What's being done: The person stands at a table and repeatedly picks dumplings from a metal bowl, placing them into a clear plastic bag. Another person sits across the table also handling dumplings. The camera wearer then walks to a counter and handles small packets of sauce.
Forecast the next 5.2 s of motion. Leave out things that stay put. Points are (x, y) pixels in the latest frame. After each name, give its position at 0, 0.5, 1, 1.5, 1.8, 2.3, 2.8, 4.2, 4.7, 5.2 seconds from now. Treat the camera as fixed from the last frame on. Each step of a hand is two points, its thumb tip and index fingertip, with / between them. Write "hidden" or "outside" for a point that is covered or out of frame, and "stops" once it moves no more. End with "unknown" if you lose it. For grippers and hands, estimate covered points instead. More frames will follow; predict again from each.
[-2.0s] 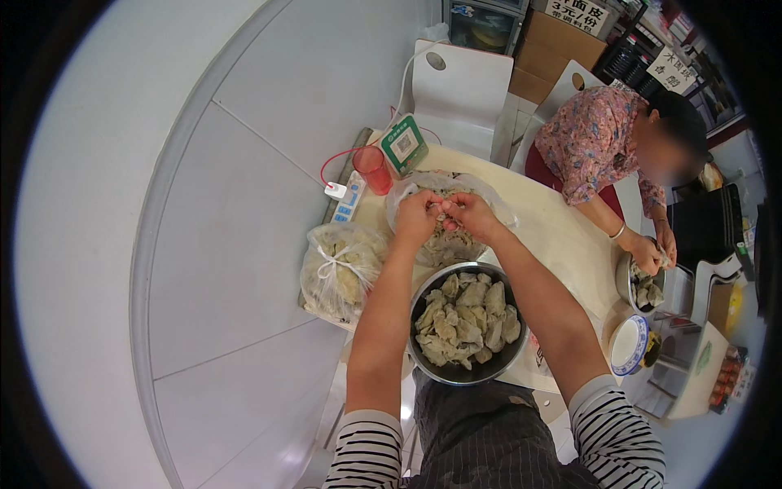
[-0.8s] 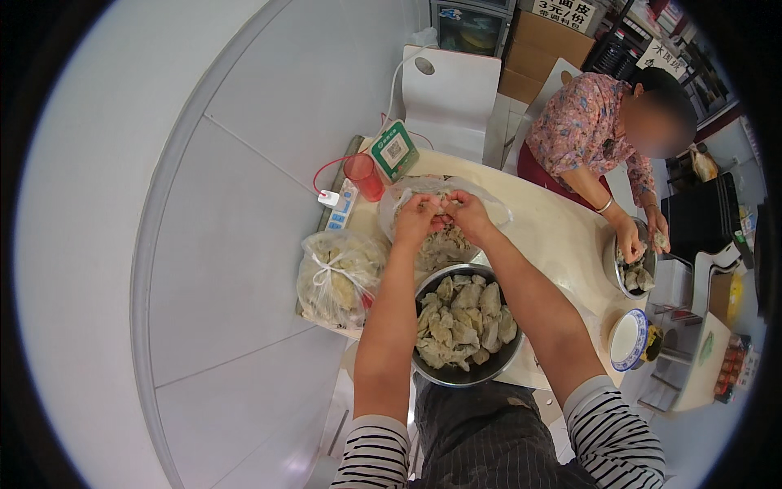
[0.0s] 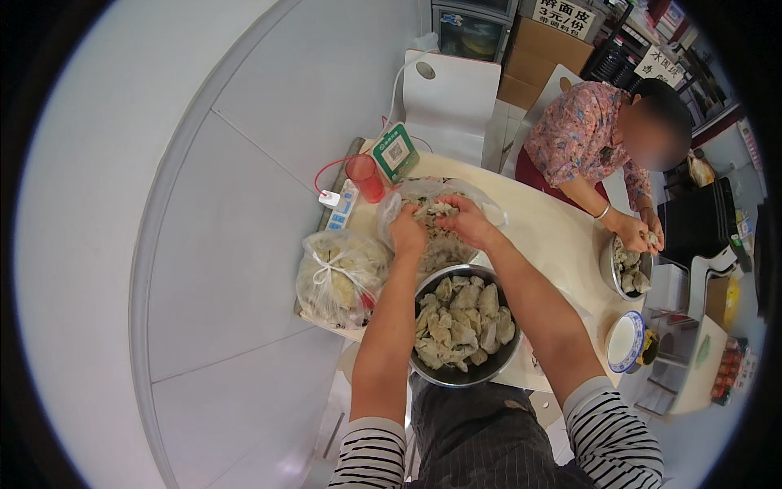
clear plastic bag with red print: hidden (555, 330) (555, 330) (555, 330) (555, 330) (555, 330) (555, 330) (555, 330) (564, 340) (567, 347)
handful of pale dough scraps: hidden hidden hidden hidden hidden hidden hidden (587, 333) (571, 334) (582, 339)
left hand: (421, 217)/(417, 206) (441, 218)/(441, 207) (427, 212)/(427, 211) (429, 219)/(429, 206) (443, 318)/(443, 310) (437, 318)/(439, 308) (457, 275)/(458, 269) (556, 354)/(564, 344) (543, 330)/(557, 310) (535, 332)/(552, 304)
right hand: (442, 218)/(438, 203) (441, 218)/(446, 207) (444, 212)/(445, 209) (454, 221)/(449, 211) (468, 257)/(461, 250) (469, 291)/(462, 284) (456, 275)/(460, 271) (586, 372)/(590, 364) (572, 363)/(600, 338) (583, 373)/(617, 339)

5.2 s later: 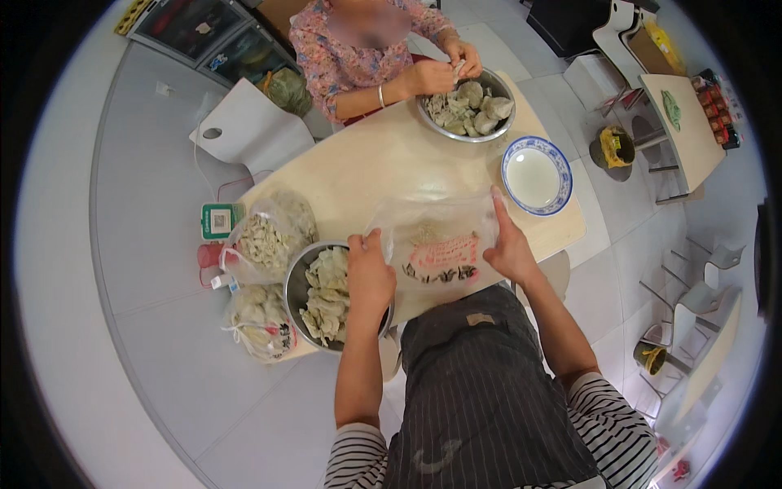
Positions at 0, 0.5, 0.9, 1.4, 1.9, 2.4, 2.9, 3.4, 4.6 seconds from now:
clear plastic bag with red print: (437, 244) (453, 237) (456, 241) (453, 242) (440, 243) (439, 243) (436, 233) (447, 236) (463, 245)
handful of pale dough scraps: (425, 233) (443, 230) (434, 230) (434, 236) (411, 236) (409, 237) (416, 233) (426, 232) (437, 230)
left hand: (380, 262)/(375, 227) (411, 262)/(411, 223) (408, 263)/(405, 225) (394, 272)/(393, 236) (385, 271)/(378, 235) (378, 266)/(370, 236) (484, 223)/(473, 208) (493, 226)/(484, 205) (399, 258)/(395, 236)
right hand: (493, 250)/(497, 190) (473, 236)/(468, 229) (453, 232)/(453, 227) (499, 234)/(514, 209) (489, 229)/(481, 194) (497, 237)/(486, 197) (493, 236)/(488, 191) (511, 243)/(503, 197) (525, 238)/(529, 203)

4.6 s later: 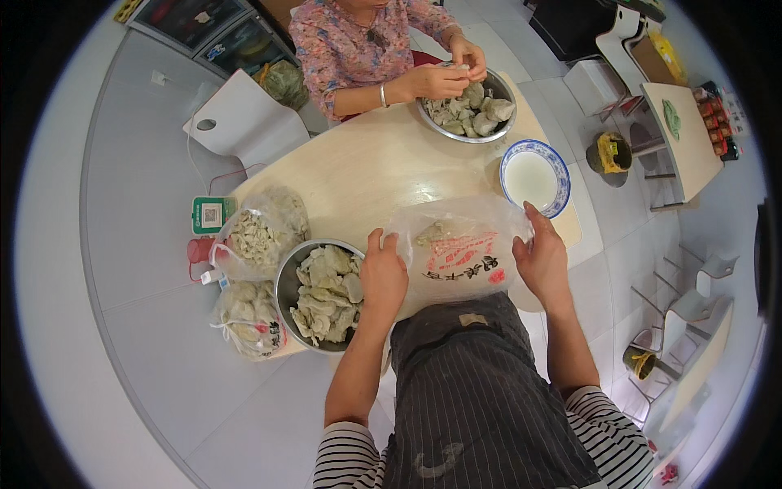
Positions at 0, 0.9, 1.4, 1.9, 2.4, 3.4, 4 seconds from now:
left hand: (393, 259)/(390, 236) (396, 258)/(388, 223) (394, 249)/(389, 218) (395, 250)/(387, 218) (394, 248)/(387, 217) (403, 249)/(398, 219) (393, 254)/(387, 225)
right hand: (522, 243)/(528, 208) (424, 246)/(420, 223) (417, 239)/(415, 222) (422, 236)/(419, 222) (417, 225)/(411, 217) (425, 237)/(425, 230) (437, 237)/(435, 228)

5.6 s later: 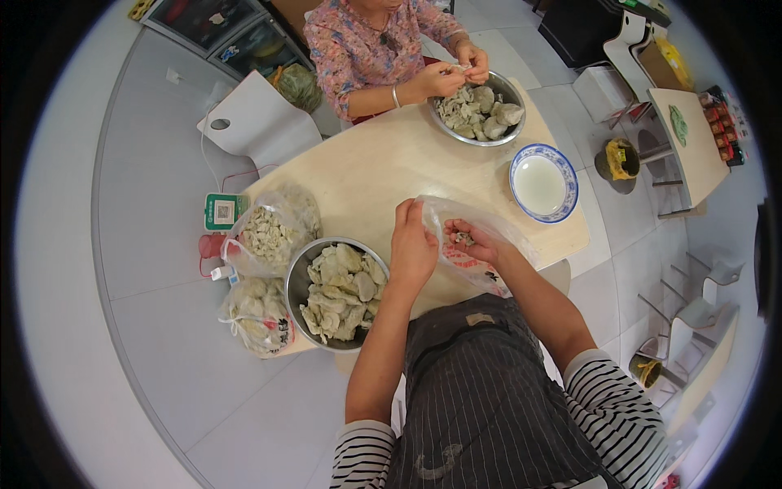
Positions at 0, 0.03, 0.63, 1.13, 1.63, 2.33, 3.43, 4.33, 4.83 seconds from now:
handful of pale dough scraps: (462, 237) (463, 237) (467, 240) (477, 237) (476, 245) hidden hidden hidden hidden
left hand: (424, 233)/(419, 202) (424, 233)/(419, 202) (422, 231)/(418, 200) (420, 234)/(418, 205) (422, 234)/(421, 204) (423, 238)/(420, 209) (414, 250)/(408, 220) (424, 251)/(413, 220) (422, 245)/(411, 216)
right hand: (454, 221)/(450, 226) (454, 221)/(451, 225) (463, 222)/(459, 223) (470, 221)/(466, 220) (473, 226)/(463, 232) (546, 175)/(545, 205) (569, 149)/(562, 164) (564, 159)/(555, 163) (559, 165)/(553, 161)

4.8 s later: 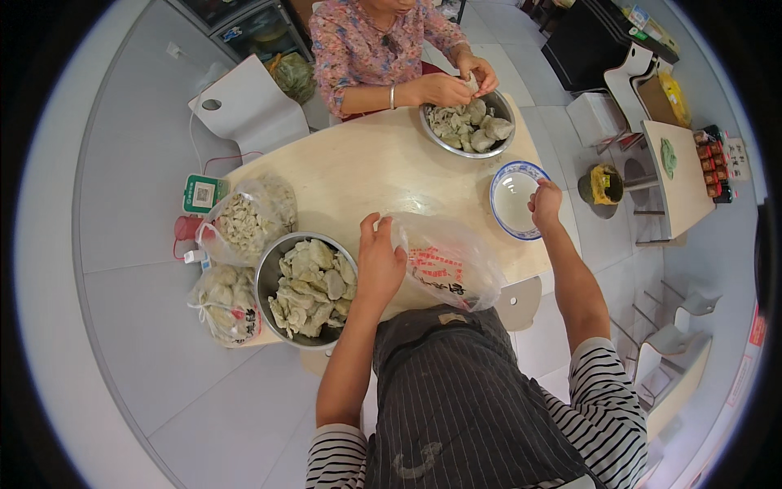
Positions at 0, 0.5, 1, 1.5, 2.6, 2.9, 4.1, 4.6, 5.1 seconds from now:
clear plastic bag with red print: (445, 259) (447, 258) (446, 258) (446, 259) (439, 285) stops
handful of pale dough scraps: hidden hidden hidden hidden (366, 218) (312, 238) (255, 210) (261, 203) hidden
left hand: (396, 249)/(388, 219) (399, 247)/(390, 217) (400, 247)/(389, 219) (404, 250)/(391, 221) (407, 265)/(398, 236) (344, 278)/(333, 259) (251, 213)/(248, 207) (251, 206)/(250, 204) (239, 224)/(235, 214)
right hand: (541, 184)/(537, 179) (537, 183)/(533, 183) (541, 185)/(539, 185) (543, 186)/(544, 183) (369, 181)/(347, 205) (306, 227)/(297, 225) (254, 205)/(255, 208) (261, 204)/(259, 199) (268, 200)/(259, 191)

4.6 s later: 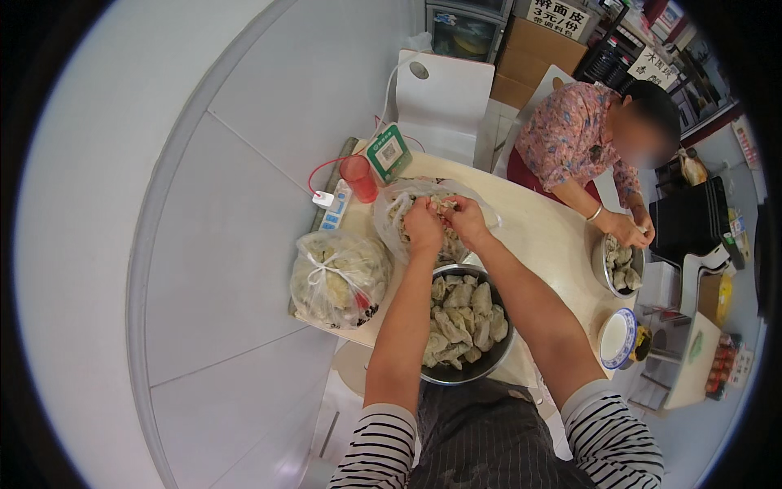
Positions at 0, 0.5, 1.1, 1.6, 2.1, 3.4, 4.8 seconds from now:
clear plastic bag with red print: (542, 371) (542, 371) (542, 371) (542, 371) (552, 352) (537, 346) (540, 348)
left hand: (432, 204)/(429, 201) (406, 210)/(409, 198) (407, 233)/(409, 225) (427, 282)/(432, 272) (540, 351)/(549, 335) (535, 331)/(550, 306) (543, 329)/(555, 305)
right hand: (441, 209)/(439, 202) (451, 211)/(442, 194) (439, 230)/(428, 205) (470, 249)/(462, 230) (556, 381)/(550, 366) (529, 312)/(528, 310) (547, 326)/(545, 321)

